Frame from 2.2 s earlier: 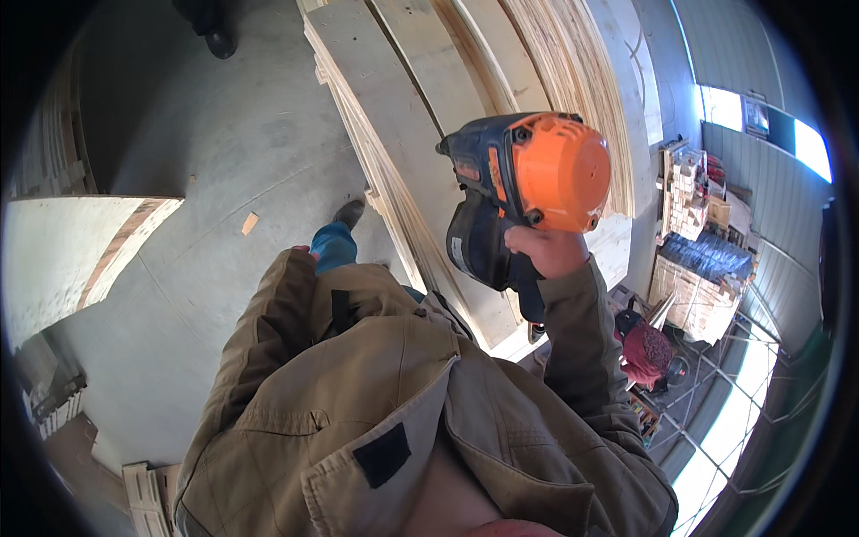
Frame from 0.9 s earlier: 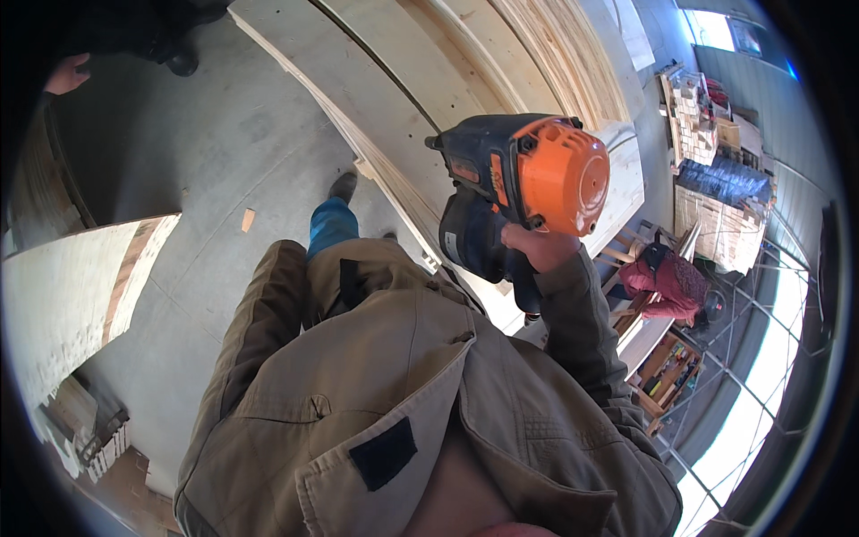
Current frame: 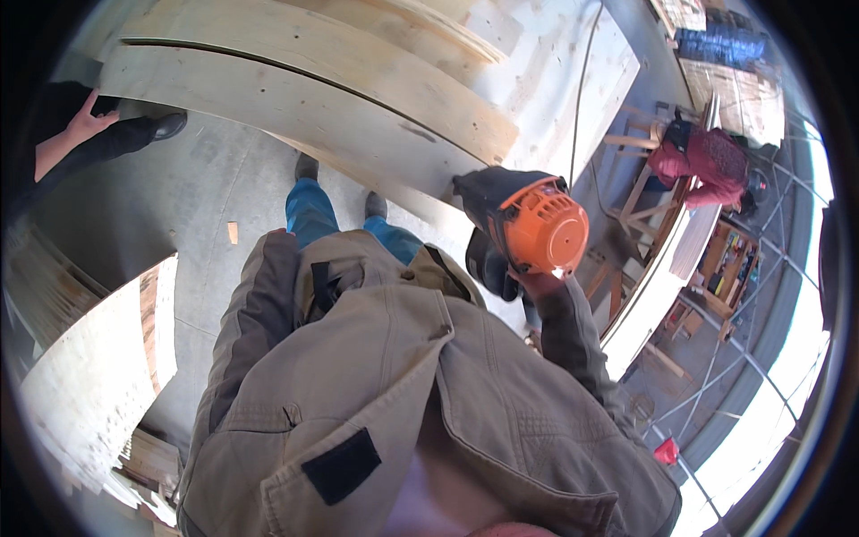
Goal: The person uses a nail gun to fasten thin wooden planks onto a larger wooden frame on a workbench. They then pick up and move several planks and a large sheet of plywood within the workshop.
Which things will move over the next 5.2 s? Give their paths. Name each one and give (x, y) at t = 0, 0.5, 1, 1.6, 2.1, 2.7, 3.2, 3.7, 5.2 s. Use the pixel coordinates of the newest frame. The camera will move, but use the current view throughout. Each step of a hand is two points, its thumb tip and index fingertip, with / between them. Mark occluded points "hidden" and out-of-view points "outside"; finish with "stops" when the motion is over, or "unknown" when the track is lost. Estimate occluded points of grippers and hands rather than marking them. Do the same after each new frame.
orange and black nail gun: (517, 222) (548, 235) (538, 252) (541, 256) (573, 259) (569, 243) (549, 220) (541, 208) (299, 52)
left hand: (294, 232)/(282, 224) (296, 245)/(284, 233) (291, 257)/(277, 243) (414, 272)/(405, 225) (548, 289)/(577, 204) (555, 284)/(578, 198) (528, 259)/(538, 171) (522, 263)/(522, 148) (294, 121)/(236, 8)
right hand: (511, 262)/(513, 230) (536, 279)/(548, 244) (524, 289)/(532, 260) (527, 292)/(535, 261) (539, 284)/(565, 240) (550, 262)/(571, 217) (522, 245)/(535, 200) (510, 237)/(525, 178) (312, 104)/(320, 33)

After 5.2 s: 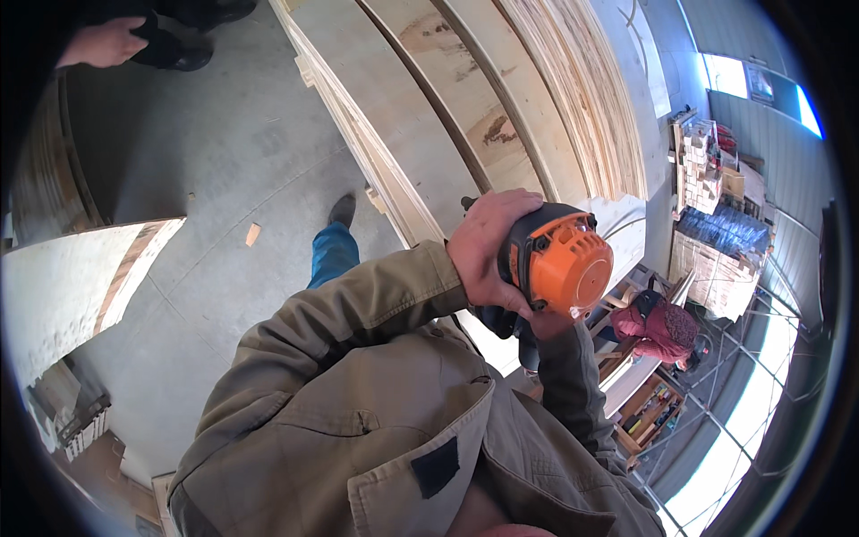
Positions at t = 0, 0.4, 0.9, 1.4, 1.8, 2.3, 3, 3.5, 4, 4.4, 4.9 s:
orange and black nail gun: (540, 259) (504, 73) outside (507, 53) (591, 85) outside (576, 71) (634, 167) (648, 233) (644, 330) (622, 344)
left hand: (521, 309)/(539, 200) (515, 163)/outside (401, 1)/outside (551, 129)/outside (590, 147)/(580, 17) (531, 32)/outside (587, 169)/(595, 43) (595, 247)/(634, 168) (569, 289)/(602, 223) (586, 360)/(627, 321) (586, 365)/(631, 340)
right hand: (514, 284)/(538, 231) (500, 145)/(519, 75) (409, 46)/(395, 26) (518, 125)/(524, 88) (557, 133)/(557, 95) (514, 51)/(507, 31) (551, 167)/(564, 131) (567, 237)/(584, 206) (578, 274)/(567, 245) (560, 352)/(583, 331) (560, 353)/(559, 340)

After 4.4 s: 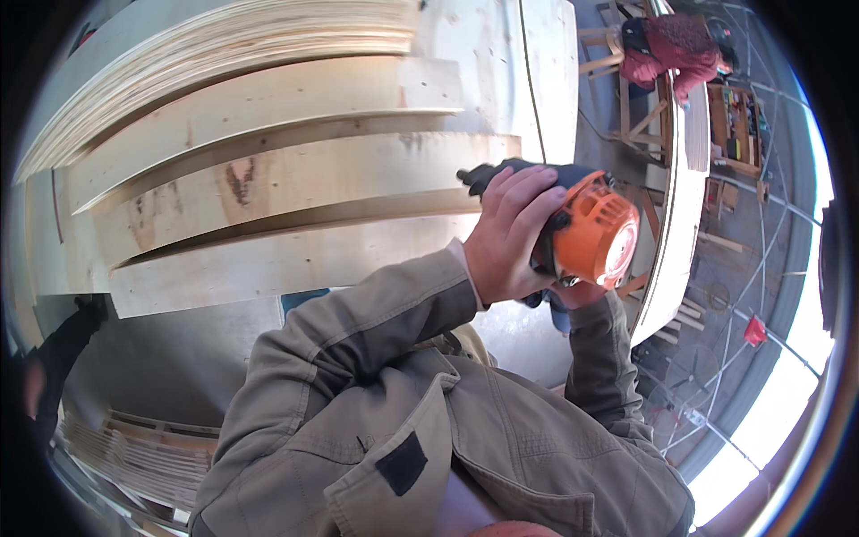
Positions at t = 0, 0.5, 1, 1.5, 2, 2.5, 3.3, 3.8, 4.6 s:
orange and black nail gun: (570, 226) (591, 202) (591, 260) (588, 325) (627, 244) (618, 143) (521, 82) (532, 87) (532, 87)
left hand: (563, 265)/(560, 190) (590, 240)/(613, 175) (584, 292)/(604, 234) (576, 338)/(594, 308) (600, 267)/(607, 223) (454, 329)/(434, 321) (452, 343)/(433, 343) (430, 317)/(410, 313) (386, 359)/(373, 361)
right hand: (533, 266)/(546, 210) (565, 225)/(562, 199) (559, 284)/(563, 244) (553, 328)/(566, 283) (585, 260)/(589, 227) (603, 159)/(603, 138) (517, 99)/(520, 67) (509, 219)/(513, 173) (471, 224)/(459, 180)

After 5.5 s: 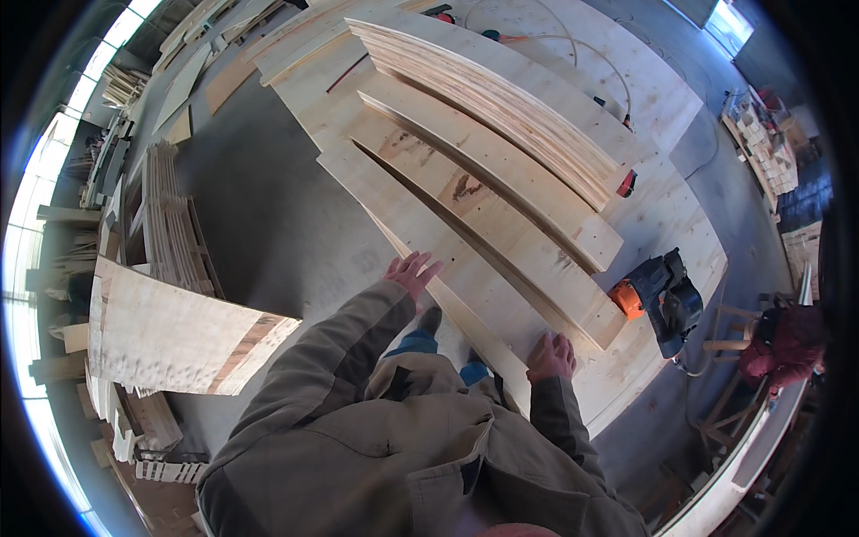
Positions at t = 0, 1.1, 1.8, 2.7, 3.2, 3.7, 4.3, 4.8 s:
bundle of pale plywood strips: (450, 268) (433, 267) (444, 257) (462, 277) (465, 279) (451, 271) (463, 289) (447, 293)
left hand: (419, 310)/(439, 262) (424, 278)/(465, 257) (448, 282)/(479, 254) (437, 268)/(469, 253) (436, 270)/(471, 251) (437, 278)/(471, 264) (435, 277)/(470, 260) (437, 295)/(466, 277)
right hand: (531, 373)/(548, 334) (507, 360)/(523, 322) (516, 361)/(546, 315) (519, 350)/(531, 305) (518, 353)/(533, 304) (520, 360)/(539, 312) (512, 352)/(532, 309) (504, 363)/(529, 322)

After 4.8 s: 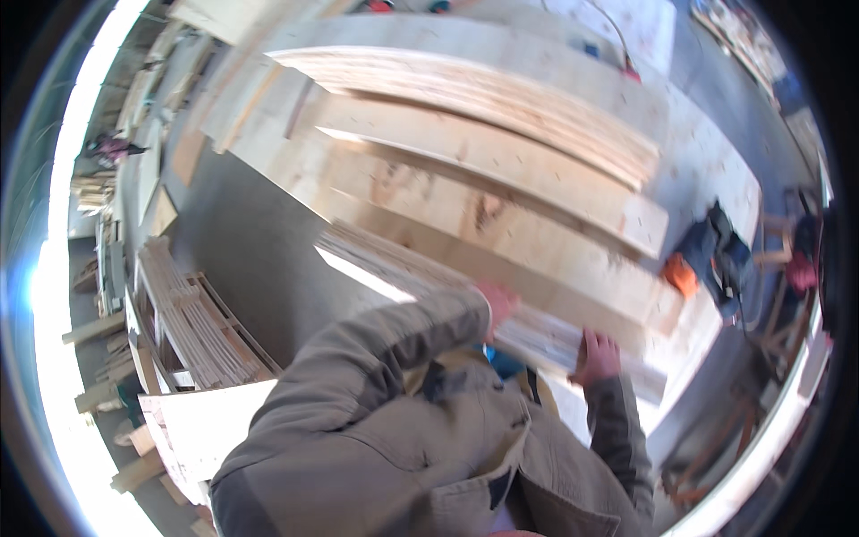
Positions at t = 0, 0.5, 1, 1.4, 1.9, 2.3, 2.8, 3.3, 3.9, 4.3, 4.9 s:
bundle of pale plywood strips: (497, 322) (463, 353) (403, 343) (322, 358) (341, 400) (361, 405) (374, 397) (360, 379) (299, 337) (265, 319) (224, 268)
bundle of plywood strips with dark knots: (510, 231) (510, 231) (510, 231) (508, 217) (507, 224) (496, 250) (476, 241) (444, 250) (301, 213) (257, 201) (226, 164)
left hand: (487, 333)/(511, 302) (448, 369)/(468, 331) (356, 390)/(341, 351) (324, 419)/(292, 394) (355, 448)/(333, 445) (374, 449)/(359, 451) (392, 445)/(375, 447) (387, 428)/(374, 435) (318, 374)/(316, 385) (277, 356)/(272, 369) (230, 289)/(231, 302)
right hand: (571, 376)/(587, 328) (554, 387)/(558, 346) (459, 349)/(459, 284) (517, 251)/(536, 193) (514, 257)/(534, 203) (516, 295)/(517, 234) (519, 293)/(517, 231) (488, 317)/(488, 253) (305, 255)/(306, 203) (255, 221)/(259, 185) (217, 179)/(222, 149)

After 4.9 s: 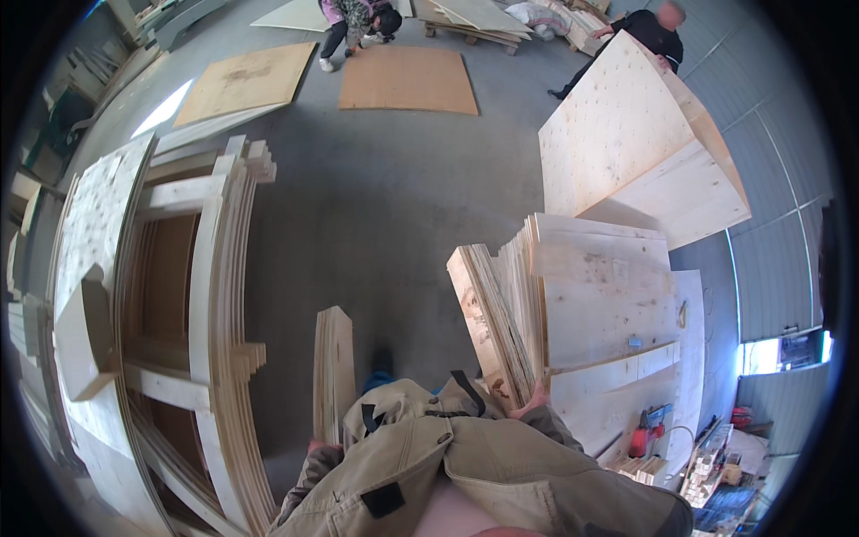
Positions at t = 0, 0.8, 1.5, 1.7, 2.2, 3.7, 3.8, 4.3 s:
bundle of pale plywood strips: (333, 385) (317, 258) (343, 149) (343, 138) (363, 110) (400, 80) (409, 85) (420, 102)
bundle of plywood strips with dark knots: (497, 342) (475, 214) (491, 138) (488, 124) (501, 105) (494, 112) (494, 118) (487, 134)
left hand: (342, 448)/(319, 445) (303, 305)/(281, 305) (335, 175)/(308, 177) (331, 157)/(306, 156) (358, 123)/(336, 123) (396, 82)/(390, 77) (404, 86)/(400, 82) (411, 102)/(414, 97)
right hand: (509, 413)/(540, 378) (475, 273)/(506, 262) (483, 171)/(508, 177) (478, 152)/(503, 159) (495, 128)/(518, 131) (486, 125)/(508, 135) (487, 131)/(511, 139) (477, 137)/(500, 151)

